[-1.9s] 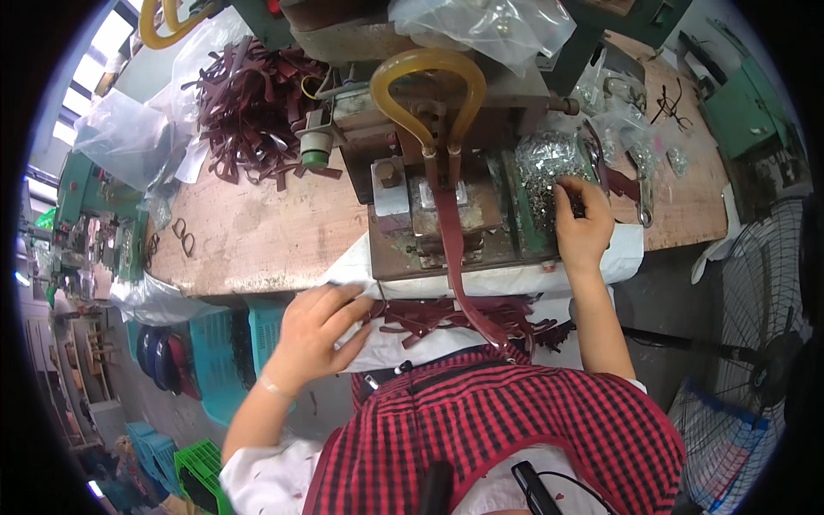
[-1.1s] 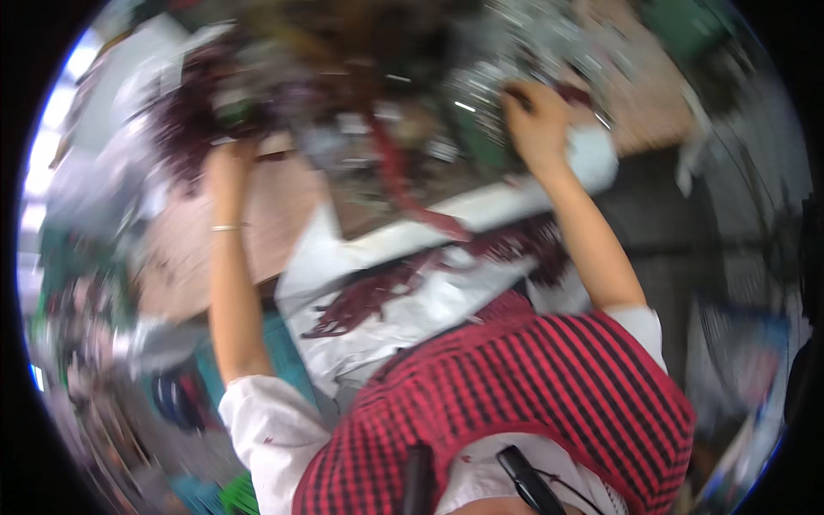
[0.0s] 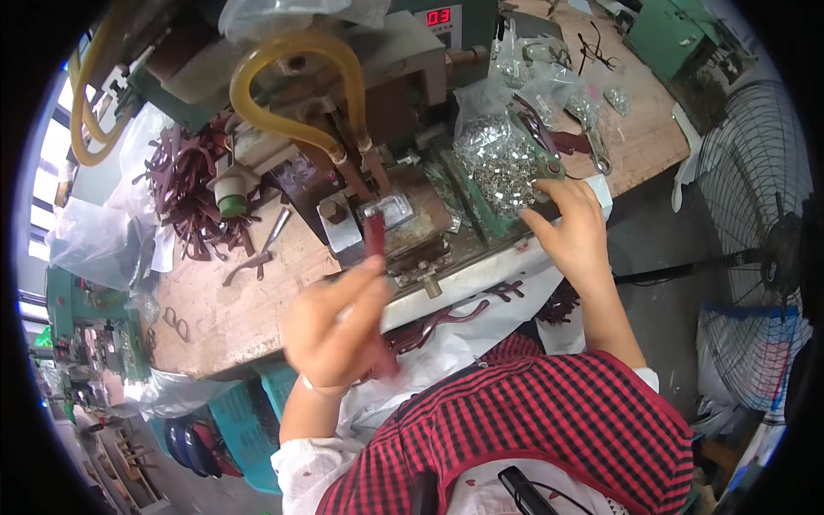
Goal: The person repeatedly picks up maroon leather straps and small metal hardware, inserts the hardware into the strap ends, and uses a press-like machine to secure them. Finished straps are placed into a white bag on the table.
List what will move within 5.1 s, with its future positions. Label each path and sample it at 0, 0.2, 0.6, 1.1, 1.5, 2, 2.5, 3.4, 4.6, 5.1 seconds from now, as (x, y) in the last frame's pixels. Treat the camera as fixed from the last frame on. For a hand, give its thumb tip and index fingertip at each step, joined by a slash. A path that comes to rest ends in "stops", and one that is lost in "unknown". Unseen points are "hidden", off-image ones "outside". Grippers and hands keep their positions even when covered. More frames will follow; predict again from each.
maroon strap: (377, 290) (426, 275) (410, 285) (422, 279) (422, 279) (422, 279) (422, 279) hidden hidden hidden
maroon strap: (250, 264) (250, 264) (250, 264) (250, 264) (250, 263) (261, 290) (249, 247) (420, 279) (424, 276) hidden
maroon strap: (272, 238) (272, 238) (272, 238) (272, 238) (272, 238) (272, 238) (272, 238) (272, 238) (266, 240) (221, 248)
left hand: (381, 294)/(382, 277) (409, 269)/(425, 255) (396, 262)/(409, 255) (235, 317)/(223, 305) (245, 276)/(246, 266) (249, 271)/(245, 257) (218, 254)/(223, 235) (413, 294)/(414, 283) (263, 241)/(264, 237) (238, 224)/(246, 214)
right hand: (529, 212)/(537, 185) (513, 197)/(522, 185) (496, 162)/(500, 155) (517, 165)/(520, 158) (465, 167)/(462, 157) (497, 202)/(492, 188) (394, 194)/(393, 158) (475, 173)/(479, 168) (434, 187)/(429, 166) (389, 213)/(388, 149)

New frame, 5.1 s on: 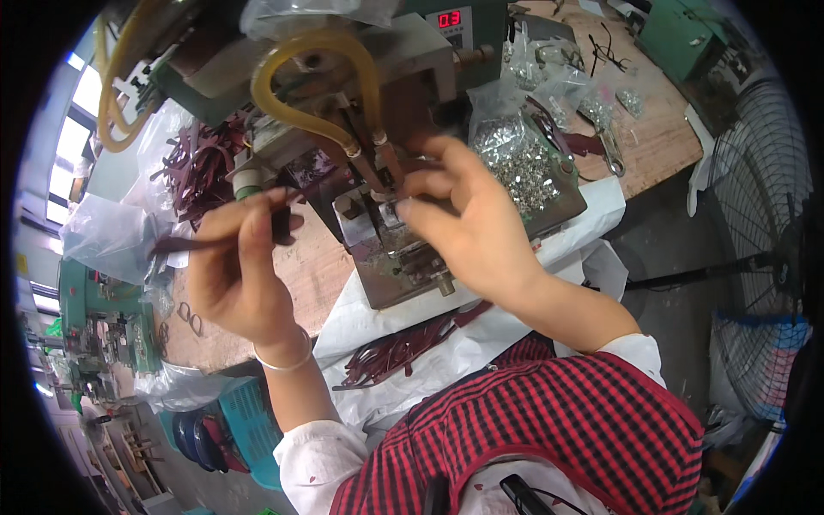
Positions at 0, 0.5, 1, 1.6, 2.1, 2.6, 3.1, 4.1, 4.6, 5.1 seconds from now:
maroon strap: (238, 232) (431, 272) (430, 274) (430, 274) (430, 274) hidden hidden hidden hidden hidden
maroon strap: hidden hidden hidden (276, 247) (286, 261) (271, 263) (441, 267) (437, 271) (437, 271) hidden
maroon strap: hidden hidden hidden hidden hidden hidden hidden hidden (306, 287) (346, 301)
left hand: (256, 211)/(264, 202) (437, 260)/(436, 261) (312, 311)/(309, 307) (272, 241)/(268, 252) (281, 251)/(281, 252) (292, 235)/(301, 228) (453, 265)/(444, 261) (279, 209)/(286, 197) (301, 264)/(307, 243) (336, 287)/(324, 261)
right hand: (406, 206)/(405, 144) (512, 184)/(515, 173) (572, 156)/(566, 149) (538, 195)/(536, 185) (418, 186)/(413, 154) (422, 211)/(411, 143) (526, 162)/(530, 153) (544, 183)/(544, 173) (423, 185)/(424, 156) (409, 197)/(406, 149)

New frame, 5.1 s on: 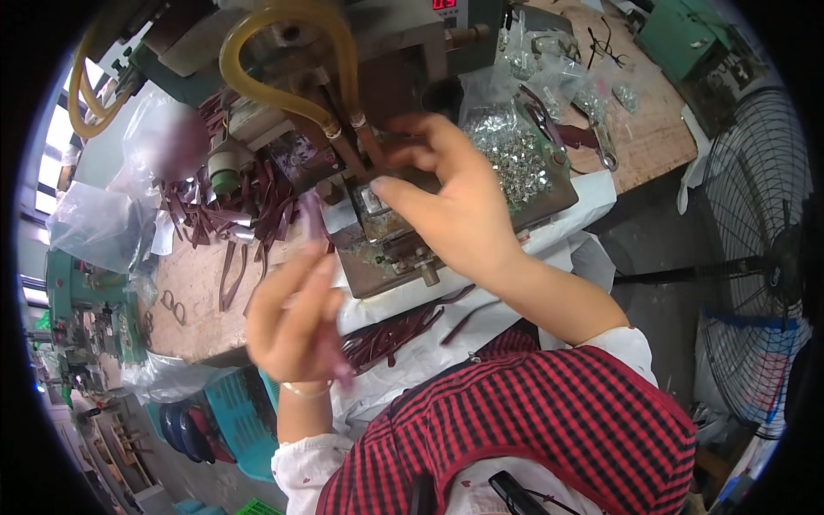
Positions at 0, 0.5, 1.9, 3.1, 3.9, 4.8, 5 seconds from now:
maroon strap: (324, 294) (230, 243) (206, 191) (397, 260) (397, 260) hidden hidden
bunch of maroon straps: (384, 339) (384, 339) (384, 339) (384, 339) (404, 337) (391, 334) (393, 333)
left hand: (312, 279)/(301, 251) (226, 224)/(238, 200) (212, 171)/(224, 153) (365, 286)/(367, 268) (395, 351)/(383, 317) (378, 354)/(365, 329) (383, 344)/(372, 322)
right hand: (390, 184)/(389, 134) (505, 152)/(508, 145) (382, 175)/(382, 133) (454, 102)/(461, 93) (467, 322)/(451, 298) (530, 280)/(522, 265) (465, 299)/(451, 277)

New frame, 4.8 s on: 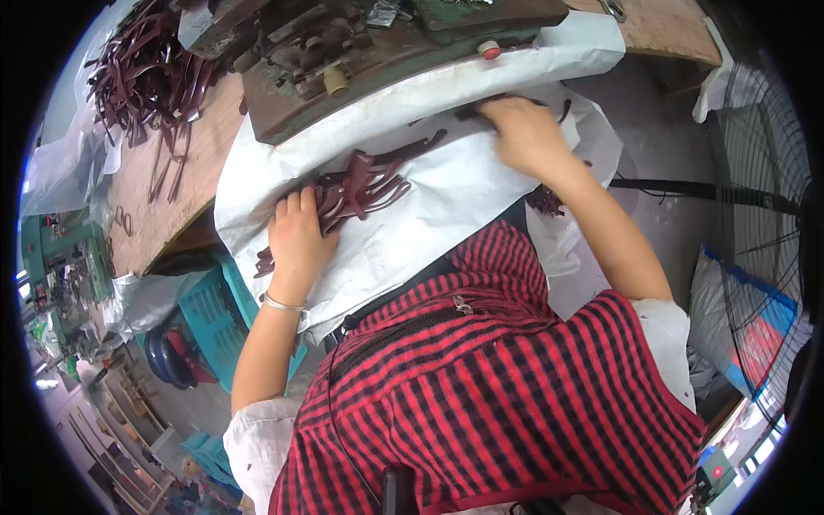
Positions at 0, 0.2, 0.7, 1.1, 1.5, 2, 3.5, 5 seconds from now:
bunch of maroon straps: (337, 203) (337, 200) (307, 216) (309, 214) (322, 210) (313, 212) (313, 200) (313, 200)
small bunch of maroon straps: hidden (413, 150) (504, 147) hidden hidden hidden hidden hidden
left hand: (325, 230)/(307, 199) (331, 218)/(316, 190) (298, 238)/(282, 218) (301, 236)/(286, 214) (329, 226)/(318, 180) (407, 187)/(422, 169) (378, 292)/(365, 259) (193, 150)/(188, 144)
right hand: (518, 145)/(508, 127) (432, 160)/(416, 134) (518, 154)/(512, 144) (443, 164)/(431, 158) (500, 144)/(494, 125) (493, 141)/(493, 132) (437, 148)/(445, 160) outside

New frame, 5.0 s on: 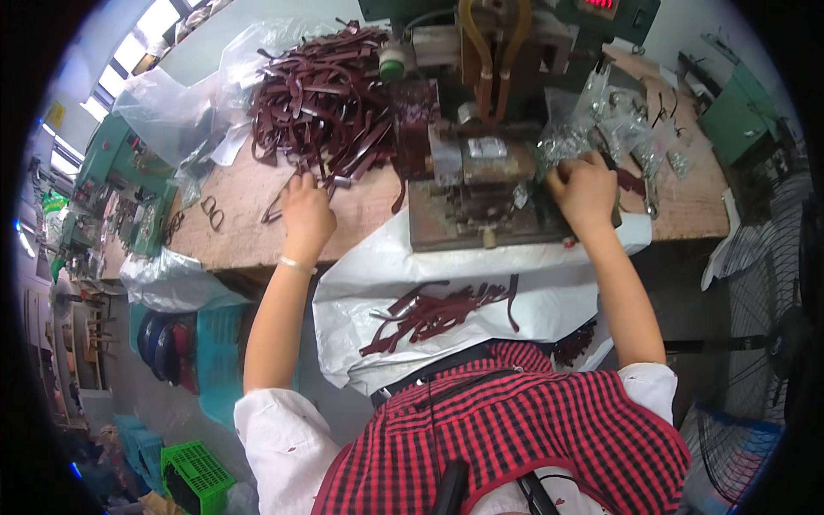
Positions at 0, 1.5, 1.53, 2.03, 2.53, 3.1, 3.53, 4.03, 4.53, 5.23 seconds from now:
maroon strap: (315, 183) (377, 68) (382, 71) (501, 199) (506, 201) (506, 201) (506, 201) (506, 201) hidden hidden
maroon strap: hidden hidden hidden (302, 189) (302, 189) (305, 181) (307, 177) (357, 161) (438, 135) (503, 209)
left hand: (322, 208)/(320, 200) (377, 64)/(380, 75) (384, 78)/(387, 88) (506, 227)/(505, 212) (456, 242)/(459, 223) (296, 167)/(299, 155) (314, 191)/(313, 183) (343, 154)/(350, 161) (426, 146)/(428, 142) (486, 238)/(494, 218)
right hand: (554, 173)/(565, 176) (492, 147)/(506, 114) (495, 154)/(508, 112) (587, 178)/(594, 172) (587, 159)/(588, 152) (580, 165)/(580, 158) (602, 209)/(604, 200) (502, 147)/(509, 126) (518, 164)/(519, 127) (566, 171)/(567, 157)

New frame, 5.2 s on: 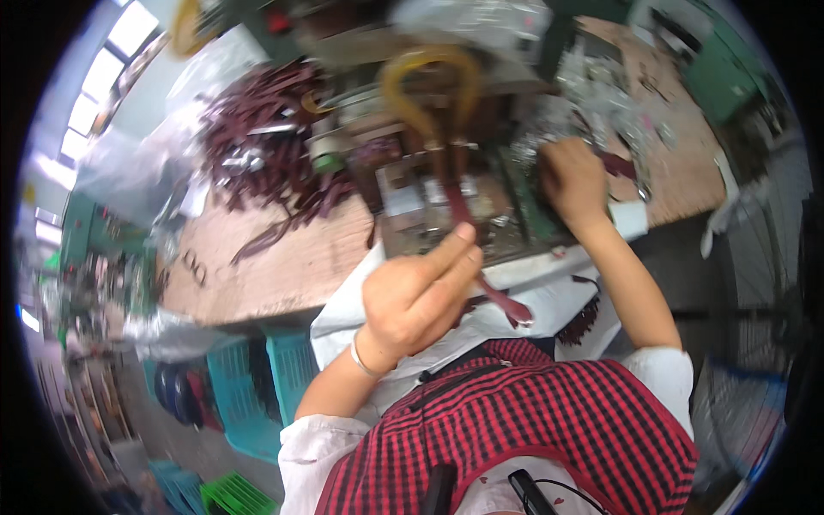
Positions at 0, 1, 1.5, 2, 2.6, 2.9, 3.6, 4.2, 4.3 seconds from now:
maroon strap: (257, 242) (290, 229) (280, 223) (480, 258) stops
maroon strap: (320, 250) (320, 250) (320, 250) (320, 250) (320, 250) (320, 250) (282, 260) (282, 220) (289, 241)
left hand: (463, 281)/(467, 267) (293, 236)/(289, 230) (281, 220)/(293, 212) (466, 252)/(477, 245) (414, 290)/(417, 275) (223, 272)/(219, 257) (281, 261)/(278, 262) (284, 216)/(296, 212) (260, 248)/(280, 223)
right hand: (547, 170)/(546, 155) (585, 205)/(583, 193) (469, 173)/(479, 140) (527, 186)/(527, 157) (541, 179)/(540, 171) (582, 157)/(579, 151) (584, 188)/(583, 179) (464, 174)/(472, 145) (461, 171)/(467, 138)

